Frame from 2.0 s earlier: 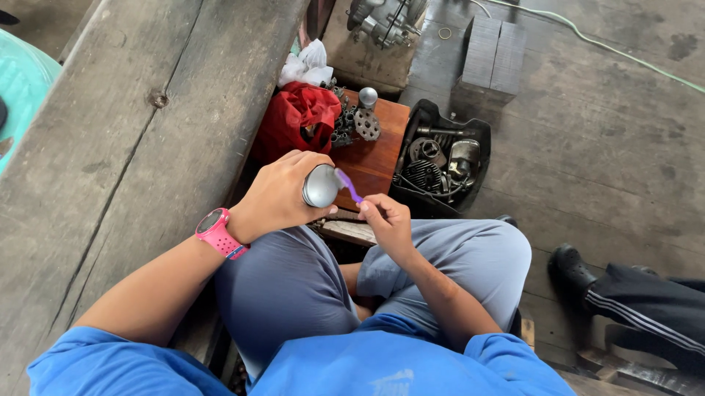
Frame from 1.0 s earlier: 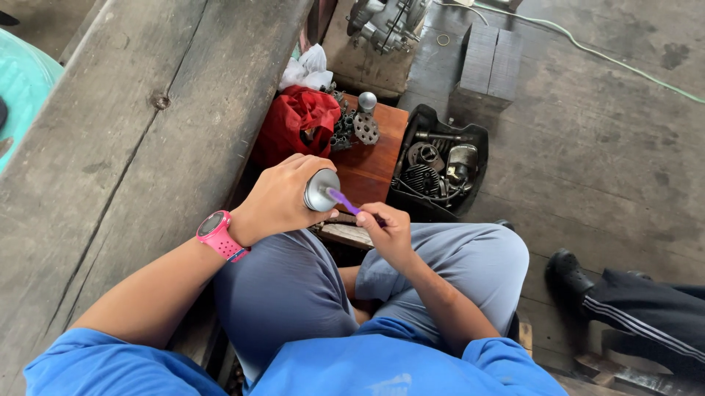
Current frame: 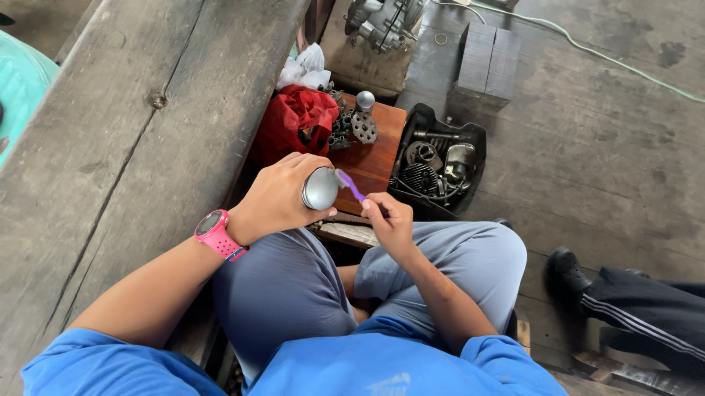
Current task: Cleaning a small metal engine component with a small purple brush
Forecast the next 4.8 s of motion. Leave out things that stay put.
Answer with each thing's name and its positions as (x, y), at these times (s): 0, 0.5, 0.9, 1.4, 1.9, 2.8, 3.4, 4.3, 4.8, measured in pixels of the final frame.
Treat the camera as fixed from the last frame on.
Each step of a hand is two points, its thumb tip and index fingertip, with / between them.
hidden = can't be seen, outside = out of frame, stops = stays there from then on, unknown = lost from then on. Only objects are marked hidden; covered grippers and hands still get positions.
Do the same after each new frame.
purple toothbrush: (359, 197) (360, 197) (360, 195) (357, 204) (353, 211) (351, 209) (357, 198) stops
right hand: (364, 200)/(361, 205) (364, 200)/(360, 206) (365, 200)/(360, 207) (359, 208)/(357, 210) (354, 214)/(353, 217) (354, 213)/(355, 211) (361, 204)/(359, 203) stops

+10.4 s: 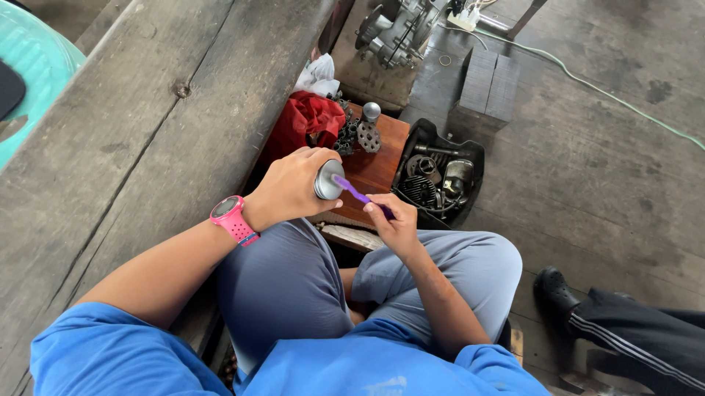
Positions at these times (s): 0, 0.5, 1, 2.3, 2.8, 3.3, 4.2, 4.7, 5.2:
purple toothbrush: (362, 197) (363, 194) (364, 188) (368, 188) stops
right hand: (368, 204)/(366, 199) (370, 201)/(367, 198) (372, 197)/(369, 195) (376, 198)/(373, 194) stops

